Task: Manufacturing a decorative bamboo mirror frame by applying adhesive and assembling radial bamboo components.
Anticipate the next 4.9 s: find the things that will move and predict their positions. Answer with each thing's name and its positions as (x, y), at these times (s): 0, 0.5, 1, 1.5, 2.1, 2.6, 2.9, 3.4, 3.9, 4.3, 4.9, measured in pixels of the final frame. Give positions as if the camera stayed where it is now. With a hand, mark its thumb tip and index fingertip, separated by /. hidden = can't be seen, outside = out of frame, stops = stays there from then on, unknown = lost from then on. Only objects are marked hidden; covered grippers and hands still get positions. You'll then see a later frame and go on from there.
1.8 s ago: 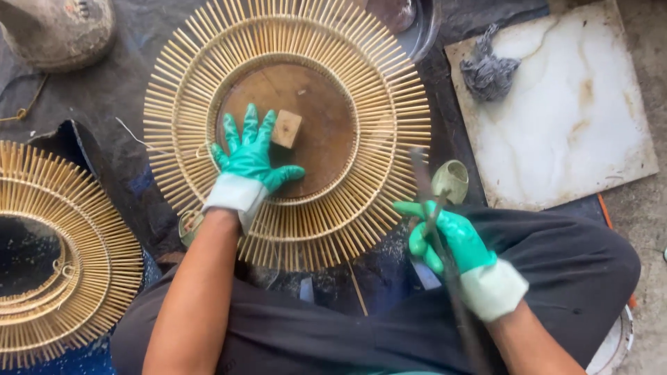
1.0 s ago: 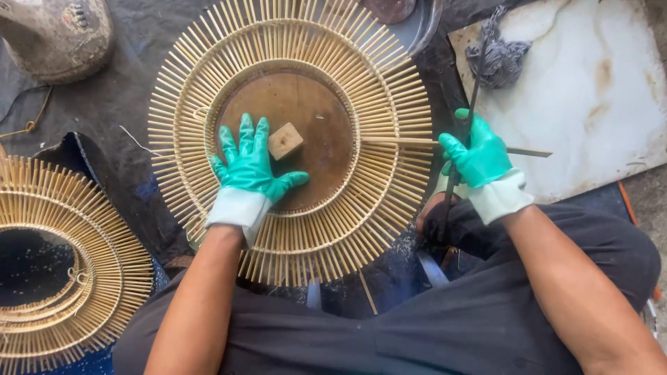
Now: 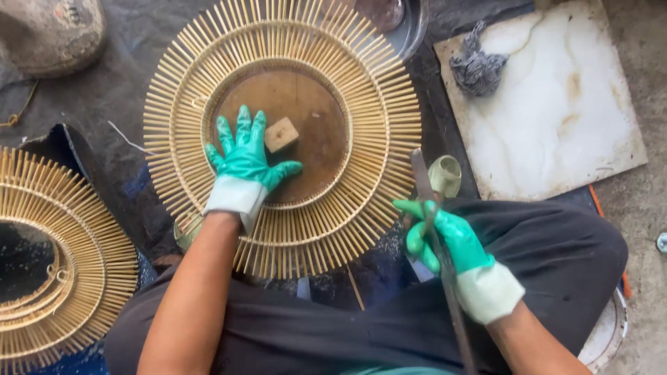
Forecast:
round bamboo sunburst frame with wooden centre: (281, 133) (282, 140) (288, 146) (283, 142) (277, 146) (280, 149) (279, 144) (275, 147) (270, 144) stops
long dark metal blade: (444, 260) (455, 264) (477, 139) (449, 144) (442, 272) (439, 275) (455, 252) (452, 146) (446, 156) (439, 254) (431, 262)
thin flat bamboo stick: (431, 217) (444, 219) (464, 147) (441, 150) (430, 233) (437, 238) (436, 219) (447, 151) (434, 154) (421, 222) (418, 229)
left hand: (298, 173)/(258, 116) (293, 178)/(261, 119) (294, 181)/(255, 129) (298, 183)/(254, 127) (297, 182)/(251, 129) (295, 182)/(252, 127) (288, 183)/(256, 124) (291, 185)/(249, 125) (289, 184)/(248, 122) (290, 179)/(245, 122) (283, 180)/(242, 122)
right hand: (436, 212)/(401, 211) (432, 205)/(395, 214) (454, 140)/(467, 121) (429, 146)/(437, 126) (426, 225)/(394, 228) (424, 228)/(390, 231) (444, 204)/(411, 208) (432, 146)/(452, 115) (430, 146)/(441, 124) (421, 213)/(392, 212) (424, 229)/(389, 216)

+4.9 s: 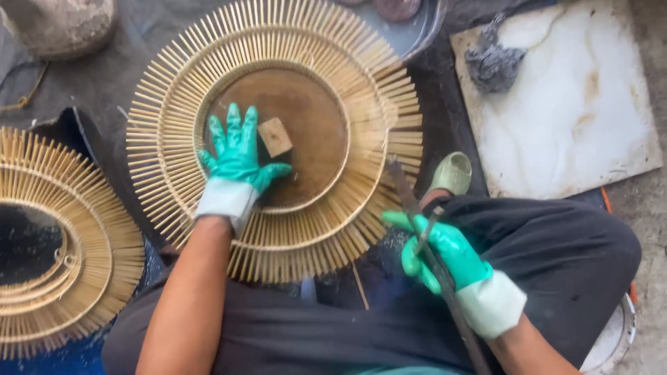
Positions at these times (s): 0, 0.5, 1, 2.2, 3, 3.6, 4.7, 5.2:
round bamboo sunburst frame with wooden centre: (275, 135) (272, 139) (273, 137) (270, 143) (266, 129) (280, 137) (324, 164) (269, 139)
long dark metal blade: (439, 267) (441, 232) (453, 134) (441, 265) (435, 246) hidden hidden hidden
thin flat bamboo stick: (426, 232) (411, 206) (441, 148) (437, 246) (434, 202) hidden outside (607, 343)
left hand: (289, 175)/(249, 114) (292, 176)/(252, 122) (293, 180)/(254, 117) (283, 179)/(254, 116) (291, 174)/(241, 110) (334, 212)/(289, 163) (343, 259)/(359, 229) (325, 248)/(302, 210)
right hand: (433, 233)/(396, 217) (434, 190)/(410, 191) (425, 142)/(455, 110) (435, 230)/(402, 219) (421, 200)/(387, 194) (658, 273)/(609, 262) (623, 310)/(637, 303) unknown

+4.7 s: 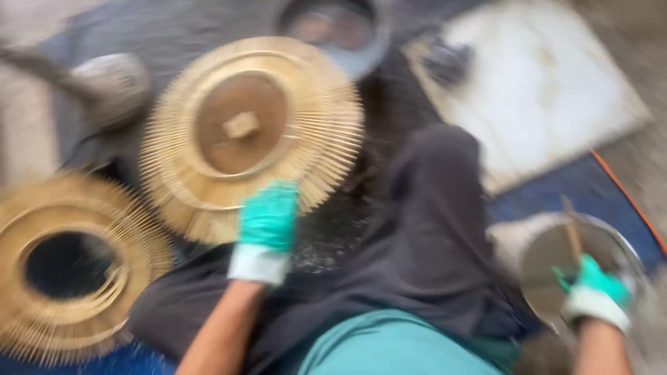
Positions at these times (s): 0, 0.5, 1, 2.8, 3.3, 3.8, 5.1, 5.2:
round bamboo sunburst frame with wooden centre: (248, 133) (219, 133) (213, 140) (244, 126) (237, 120) (230, 120) (223, 126) (220, 122)
long dark metal blade: hidden hidden hidden hidden (568, 259) hidden (491, 48) (390, 42)
thin flat bamboo stick: (574, 237) (473, 232) (473, 232) (473, 232) (473, 232) (473, 232) (423, 64) (365, 75)
left hand: (278, 211)/(286, 184) (278, 217)/(257, 188) (203, 187)/(186, 183) (259, 174)/(225, 136) (259, 168)/(219, 128) (260, 158)/(214, 127) (252, 164)/(206, 132) (250, 161)/(203, 132)

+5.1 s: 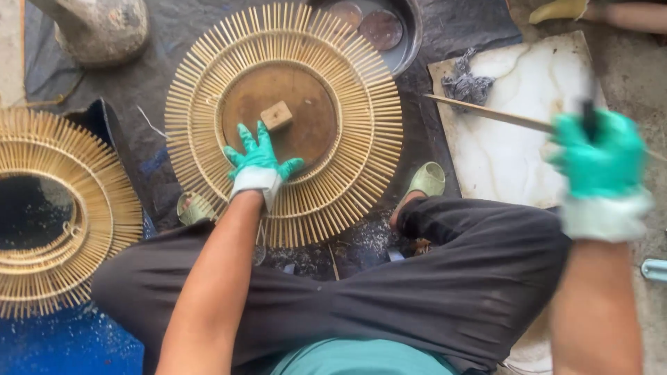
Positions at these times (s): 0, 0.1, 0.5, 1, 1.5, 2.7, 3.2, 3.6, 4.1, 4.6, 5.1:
long dark metal blade: (589, 117) (490, 85) (411, 105) (406, 115) (413, 106) (399, 225) (404, 231) (407, 222) (404, 223) (396, 223) (400, 228)
thin flat bamboo stick: (542, 126) (477, 121) (407, 138) (407, 135) (410, 128) (409, 177) (412, 186) (422, 187) (419, 186) (409, 186) (416, 192)
left hand: (303, 166)/(259, 123) (302, 163)/(258, 123) (322, 157)/(311, 161) (314, 150)/(290, 127) (305, 157)/(255, 124) (313, 148)/(264, 120) (313, 156)/(267, 119) (314, 163)/(271, 123) (309, 166)/(268, 124) (311, 156)/(262, 120) (300, 163)/(261, 125)
right hand: (560, 127)/(564, 131) (483, 115)/(488, 115) (407, 131)/(412, 127) (401, 135)/(413, 135) (408, 127)/(425, 126) (399, 185)/(373, 194) (400, 194)/(375, 201) (401, 191)/(374, 197) stops

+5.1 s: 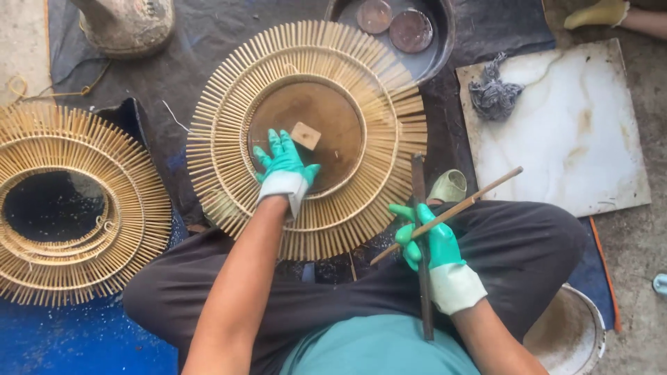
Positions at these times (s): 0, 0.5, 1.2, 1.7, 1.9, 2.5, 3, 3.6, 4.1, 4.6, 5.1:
round bamboo sunburst frame with wooden centre: (306, 138) (307, 138) (299, 135) (298, 134) (300, 134) (300, 131) (299, 130) (298, 129) stops
long dark metal blade: (423, 248) (428, 236) (453, 177) (448, 174) (445, 164) (443, 151) stops
thin flat bamboo stick: (446, 216) (449, 206) (447, 161) (440, 162) (441, 164) (437, 155) (436, 157) (438, 156) (435, 157) (437, 158) (434, 163)
left hand: (319, 170)/(279, 128) (317, 176)/(284, 126) (318, 173)/(282, 120) (316, 174)/(283, 120) (308, 174)/(284, 120) (314, 173)/(279, 119) (310, 170)/(273, 118) (313, 168)/(272, 116) (314, 167)/(275, 113) (306, 168)/(273, 112) (307, 166)/(276, 108)
right hand: (425, 206)/(395, 209) (430, 197)/(400, 202) (436, 155)/(451, 158) (429, 158)/(446, 158) (431, 159)/(446, 159) (429, 152)/(444, 151) (428, 153)/(442, 153) (430, 151)/(444, 149) (429, 154)/(443, 150) (430, 154)/(444, 153) (428, 158)/(440, 159)

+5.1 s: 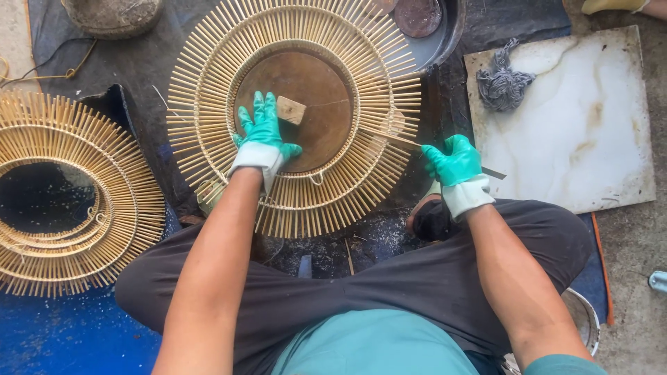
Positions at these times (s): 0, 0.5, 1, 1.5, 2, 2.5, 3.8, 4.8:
long dark metal blade: (443, 141) (508, 189) (462, 203) (465, 216) (456, 217) (499, 127) (492, 170) (460, 126)
thin flat bamboo stick: (431, 151) (406, 160) (377, 172) (382, 187) (379, 187) (452, 139) (413, 152) (443, 147)
left hand: (301, 153)/(269, 92) (315, 155)/(264, 104) (314, 158)/(273, 103) (312, 162)/(278, 104) (311, 161)/(280, 105) (313, 155)/(281, 105) (314, 158)/(287, 99) (316, 161)/(281, 104)
right hand: (425, 147)/(438, 147) (428, 158)/(425, 143) (399, 174)/(389, 165) (402, 186)/(393, 173) (395, 188)/(389, 176) (439, 136)/(446, 136) (420, 155)/(419, 146) (431, 139)/(442, 143)

